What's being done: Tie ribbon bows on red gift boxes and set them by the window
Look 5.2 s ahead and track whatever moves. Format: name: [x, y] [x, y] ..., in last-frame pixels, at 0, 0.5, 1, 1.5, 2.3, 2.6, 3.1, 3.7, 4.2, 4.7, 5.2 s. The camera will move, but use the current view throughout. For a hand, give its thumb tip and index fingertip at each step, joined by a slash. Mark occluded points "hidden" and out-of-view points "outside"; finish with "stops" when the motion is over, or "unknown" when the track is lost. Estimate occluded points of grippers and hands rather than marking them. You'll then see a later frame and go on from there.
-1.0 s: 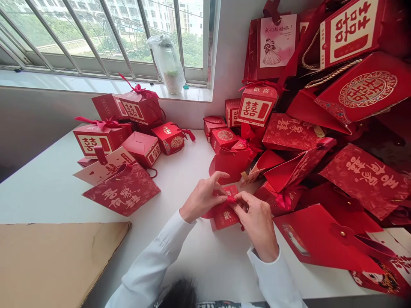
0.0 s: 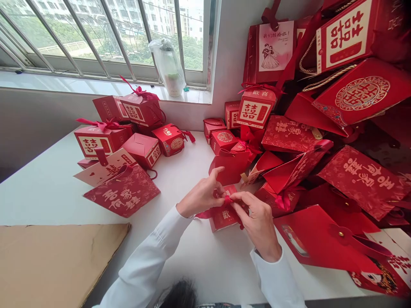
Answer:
red satin ribbon: [227, 200] [228, 200] [228, 201] [229, 202] [229, 205] [232, 205] [232, 204] [234, 202] [247, 196] [241, 199] [233, 204]
left hand: [224, 200]/[230, 172] [220, 199]/[225, 163] [221, 199]/[224, 166] [221, 200]/[227, 167] [223, 198]/[223, 168] [231, 202]/[232, 173] [226, 200]/[228, 175] [230, 206]/[232, 181] [233, 213]/[233, 216] [238, 213]/[236, 199] [228, 199]/[232, 199]
right hand: [236, 202]/[228, 200] [235, 202]/[232, 206] [236, 203]/[232, 207] [241, 198]/[239, 203] [235, 200]/[237, 210] [236, 200]/[236, 209] [237, 198]/[236, 204] [236, 204]/[234, 212] [252, 189]/[253, 187] [243, 185]/[243, 180] [235, 210]/[241, 211]

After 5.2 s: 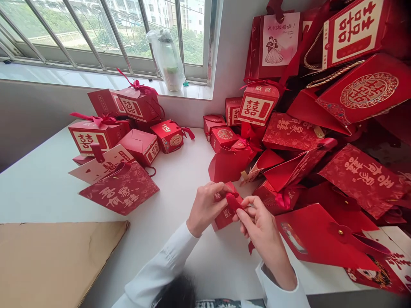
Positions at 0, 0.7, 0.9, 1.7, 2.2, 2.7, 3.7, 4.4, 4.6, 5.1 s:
left hand: [229, 197]/[233, 197] [231, 196]/[235, 193] [228, 195]/[232, 188] [230, 202]/[234, 189] [226, 189]/[230, 183] [226, 192]/[229, 181] [234, 203]/[239, 181] [227, 200]/[236, 177] [226, 200]/[233, 177] [215, 196]/[217, 183]
right hand: [236, 209]/[242, 210] [234, 198]/[230, 201] [234, 199]/[232, 199] [237, 200]/[231, 198] [234, 198]/[230, 201] [233, 198]/[234, 206] [234, 200]/[233, 204] [238, 192]/[237, 189] [237, 195]/[237, 188] [242, 195]/[246, 184]

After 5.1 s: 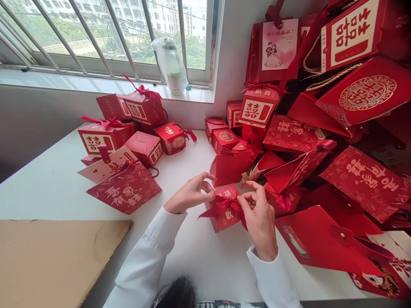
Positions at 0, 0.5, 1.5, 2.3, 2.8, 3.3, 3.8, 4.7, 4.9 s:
left hand: [215, 196]/[217, 184] [222, 206]/[221, 211] [195, 217]/[202, 232] [226, 210]/[231, 215] [219, 192]/[220, 192] [220, 188]/[221, 199] [216, 189]/[218, 197] [231, 202]/[230, 204] [219, 200]/[223, 204]
right hand: [242, 195]/[246, 185] [241, 199]/[244, 186] [242, 195]/[243, 184] [239, 195]/[242, 185] [235, 198]/[239, 187] [238, 197]/[242, 185] [241, 199]/[246, 188] [237, 203]/[241, 189] [238, 201]/[243, 187]

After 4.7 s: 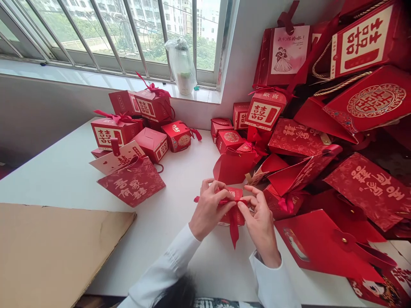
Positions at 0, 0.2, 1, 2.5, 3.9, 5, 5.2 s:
left hand: [234, 200]/[233, 202] [222, 198]/[226, 202] [218, 185]/[219, 186] [231, 202]/[232, 203] [229, 201]/[233, 207] [230, 203]/[232, 206] [224, 206]/[227, 198]
right hand: [240, 201]/[244, 188] [241, 200]/[246, 187] [242, 197]/[246, 188] [244, 199]/[239, 196] [248, 203]/[239, 196] [249, 200]/[244, 199] [250, 200]/[247, 200]

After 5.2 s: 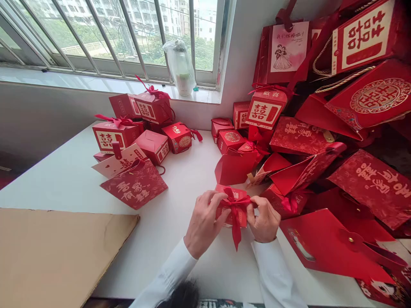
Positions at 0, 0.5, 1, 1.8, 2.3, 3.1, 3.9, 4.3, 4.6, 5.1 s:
left hand: [227, 207]/[230, 199] [220, 211]/[207, 226] [217, 215]/[210, 236] [236, 202]/[237, 205] [238, 202]/[237, 205] [235, 202]/[236, 204] [234, 203]/[236, 204] [219, 211]/[213, 220] [218, 221]/[211, 222] [210, 217]/[206, 218]

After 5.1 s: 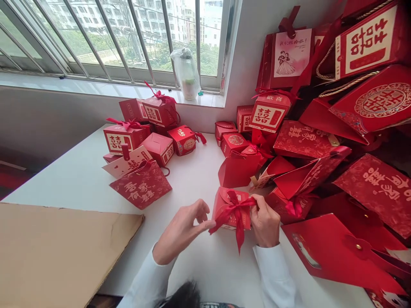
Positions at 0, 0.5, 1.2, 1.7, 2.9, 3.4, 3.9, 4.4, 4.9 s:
left hand: [214, 219]/[209, 219] [234, 200]/[237, 197] [241, 192]/[237, 200] [243, 192]/[235, 201] [247, 212]/[234, 195] [247, 220]/[232, 197] [239, 205]/[230, 197] [241, 189]/[234, 192] [236, 187]/[229, 186]
right hand: [254, 201]/[249, 199] [254, 207]/[252, 199] [238, 203]/[237, 205] [237, 204]/[236, 206] [248, 203]/[252, 197] [251, 195]/[255, 189] [251, 199]/[257, 188] [251, 197]/[257, 187] [254, 197]/[256, 191]

